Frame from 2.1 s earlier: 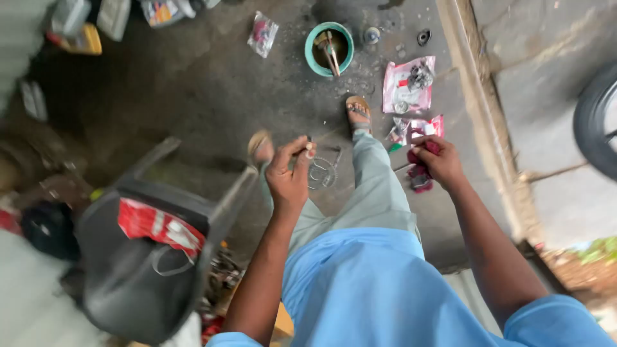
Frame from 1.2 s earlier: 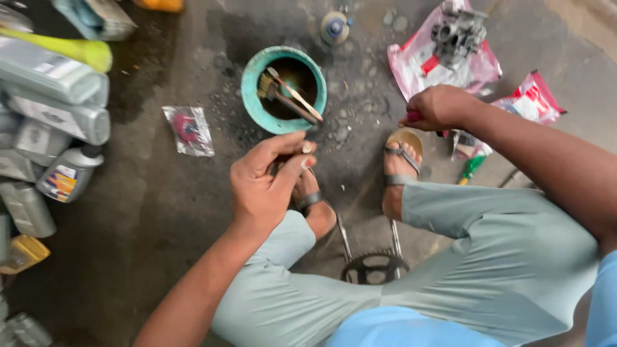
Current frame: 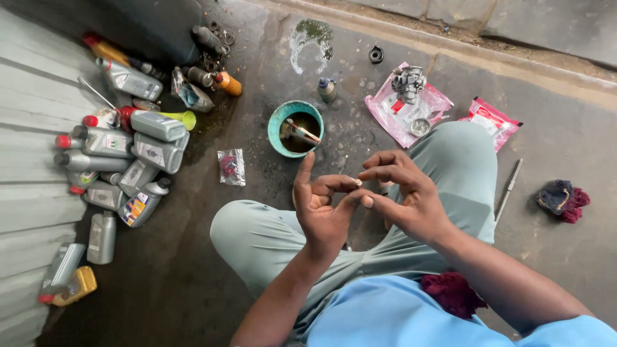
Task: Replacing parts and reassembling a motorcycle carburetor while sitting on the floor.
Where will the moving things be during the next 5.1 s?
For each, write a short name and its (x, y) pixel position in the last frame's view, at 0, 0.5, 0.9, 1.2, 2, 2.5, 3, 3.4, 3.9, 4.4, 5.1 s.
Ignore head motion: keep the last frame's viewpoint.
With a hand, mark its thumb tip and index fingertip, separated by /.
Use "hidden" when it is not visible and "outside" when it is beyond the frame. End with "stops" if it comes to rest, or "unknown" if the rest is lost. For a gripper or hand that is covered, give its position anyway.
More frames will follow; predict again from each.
thin carburetor needle: (358, 182) (345, 174) (338, 167) (336, 165) (332, 170) (326, 181) (327, 188) (331, 192) (331, 195) (332, 198) (334, 204)
tiny needle retainer clip: (358, 182) (345, 173) (338, 166) (336, 165) (332, 170) (326, 181) (327, 188) (331, 192) (331, 195) (332, 198) (334, 205)
left hand: (364, 194)/(315, 156) (348, 179)/(297, 148) (341, 171)/(303, 147) (337, 168)/(306, 150) (338, 176)/(315, 166) (326, 185)/(306, 164) (323, 188)/(298, 158) (332, 196)/(307, 167) (332, 201)/(308, 173) (333, 202)/(330, 198) (327, 214)/(332, 204)
right hand: (367, 202)/(365, 179) (352, 182)/(348, 173) (341, 179)/(338, 165) (338, 175)/(336, 167) (348, 178)/(344, 171) (342, 181)/(341, 174) (335, 196)/(328, 182) (340, 188)/(337, 180) (338, 196)/(332, 188) (339, 199)/(338, 190) (342, 205)/(335, 194)

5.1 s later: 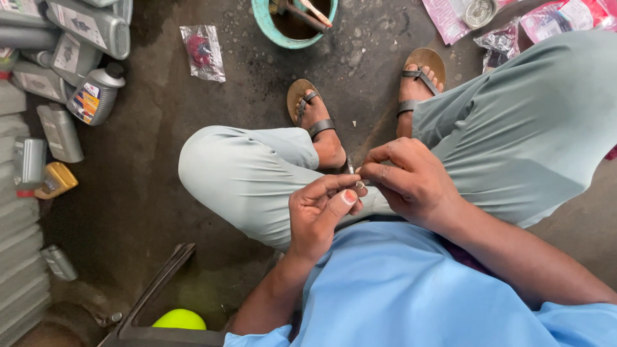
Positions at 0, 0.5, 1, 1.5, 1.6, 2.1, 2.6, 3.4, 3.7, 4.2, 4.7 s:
thin carburetor needle: (360, 183) (360, 177) (361, 170) (366, 175) (366, 176) (361, 166) (402, 186) hidden hidden (521, 123) hidden
tiny needle retainer clip: (360, 184) (360, 181) (364, 186) (371, 197) (371, 198) (355, 174) hidden hidden hidden hidden (549, 104)
left hand: (348, 195)/(355, 179) (353, 184)/(356, 178) (359, 191)/(353, 185) (367, 189)/(361, 189) (369, 189)/(362, 190) (354, 193)/(354, 189) (389, 203)/(390, 192) outside (569, 199)/(597, 177) (491, 139)/(499, 121) (539, 106)/(547, 96)
right hand: (370, 183)/(363, 173) (376, 178)/(362, 164) (373, 186)/(374, 176) (371, 190)/(381, 184) (369, 191)/(380, 185) (371, 186)/(363, 172) (413, 208)/(424, 195) unknown

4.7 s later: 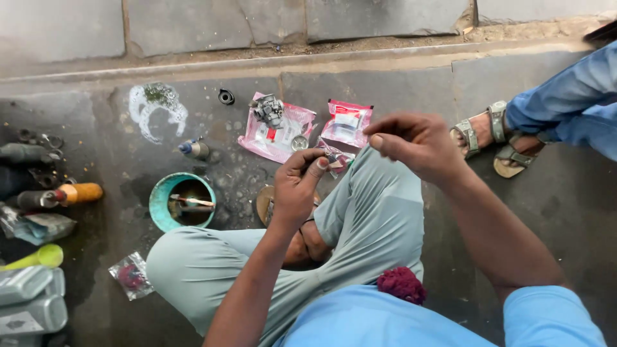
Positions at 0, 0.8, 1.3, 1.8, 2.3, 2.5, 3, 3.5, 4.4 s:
tiny needle retainer clip: (330, 158) (324, 132) (326, 184) (312, 220) (276, 151) (279, 156) (282, 176) (296, 194) hidden
left hand: (326, 161)/(327, 156) (322, 146)/(324, 137) (319, 186)/(323, 184) (311, 229)/(314, 227) (271, 160)/(269, 155) (275, 164)/(272, 158) (283, 182)/(283, 179) (293, 198)/(293, 196) (264, 223)/(262, 222)
right hand: (382, 142)/(369, 135) (458, 194)/(406, 160) (333, 190)/(319, 171) (371, 242)/(365, 239) (380, 319)/(391, 314) (311, 247)/(332, 246) (291, 183)/(276, 160) (304, 191)/(298, 178) (350, 212)/(339, 198)

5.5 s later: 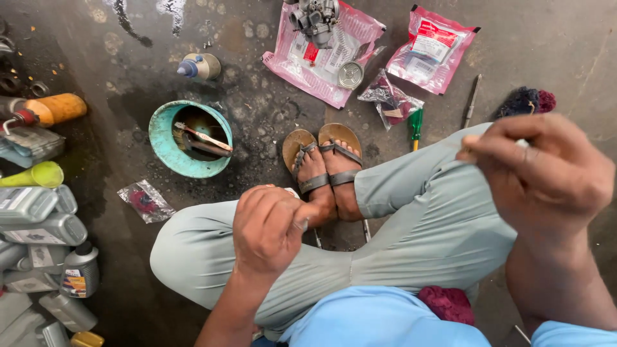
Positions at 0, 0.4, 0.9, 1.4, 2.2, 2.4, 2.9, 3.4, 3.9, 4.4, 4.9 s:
thin carburetor needle: (453, 155) (452, 106) (460, 95) (458, 91) (471, 98) (463, 104) (436, 120) (426, 106) (312, 87) stops
left hand: (317, 206)/(302, 202) (290, 169)/(283, 157) (278, 157)/(266, 148) (276, 148)/(271, 136) outside/(479, 345) (386, 277)/(404, 281) (255, 82)/(256, 71) (285, 95)/(286, 90) (284, 131)/(284, 126) (290, 132)/(291, 127) (284, 128)/(286, 124)
right hand: (468, 149)/(469, 143) (465, 111)/(476, 101) (473, 105)/(486, 92) (467, 102)/(483, 88) (497, 113)/(492, 103) unknown

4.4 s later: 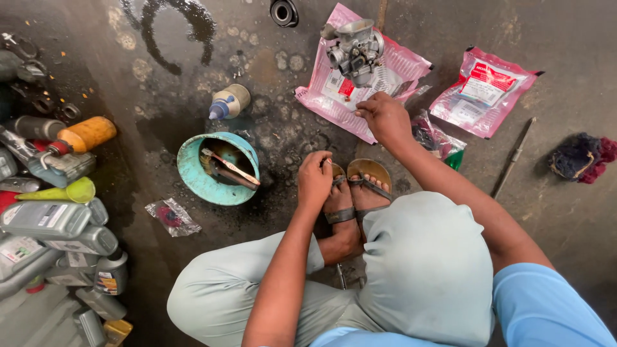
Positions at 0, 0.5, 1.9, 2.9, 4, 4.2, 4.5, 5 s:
thin carburetor needle: (353, 112) (353, 109) (403, 126) (384, 118) hidden hidden hidden hidden
sealed pink parts packet with red label: (483, 93) (483, 93) (483, 93) (483, 93) (478, 77) (477, 74) (493, 63) (507, 217)
left hand: (326, 159)/(327, 153) (320, 156)/(322, 150) (356, 110)/(352, 102) (354, 118)/(349, 105) (350, 137)/(347, 127) (350, 142)/(348, 133) (354, 138)/(351, 128) (460, 237)/(462, 196)
right hand: (356, 113)/(358, 106) (356, 110)/(358, 103) (414, 126)/(412, 121) (391, 124)/(391, 118) (505, 49)/(505, 40) (511, 46)/(510, 42) (538, 39)/(537, 34) (609, 184)/(590, 165)

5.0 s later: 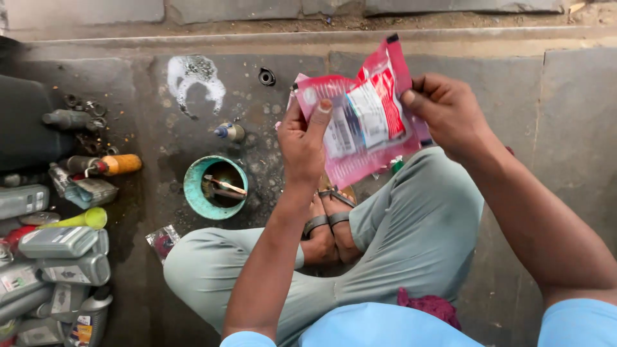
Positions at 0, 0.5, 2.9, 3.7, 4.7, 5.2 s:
sealed pink parts packet with red label: (362, 116) (336, 251) outside (294, 294) (300, 307) (282, 314)
left hand: (327, 108)/(327, 94) (310, 226)/(316, 219) outside (278, 263)/(282, 257) (291, 257)/(294, 250) (262, 261)/(267, 257)
right hand: (407, 94)/(398, 91) (361, 213)/(360, 196) (398, 341)/(396, 331) (322, 278)/(324, 283) (308, 258)/(312, 253) (332, 280)/(336, 270)

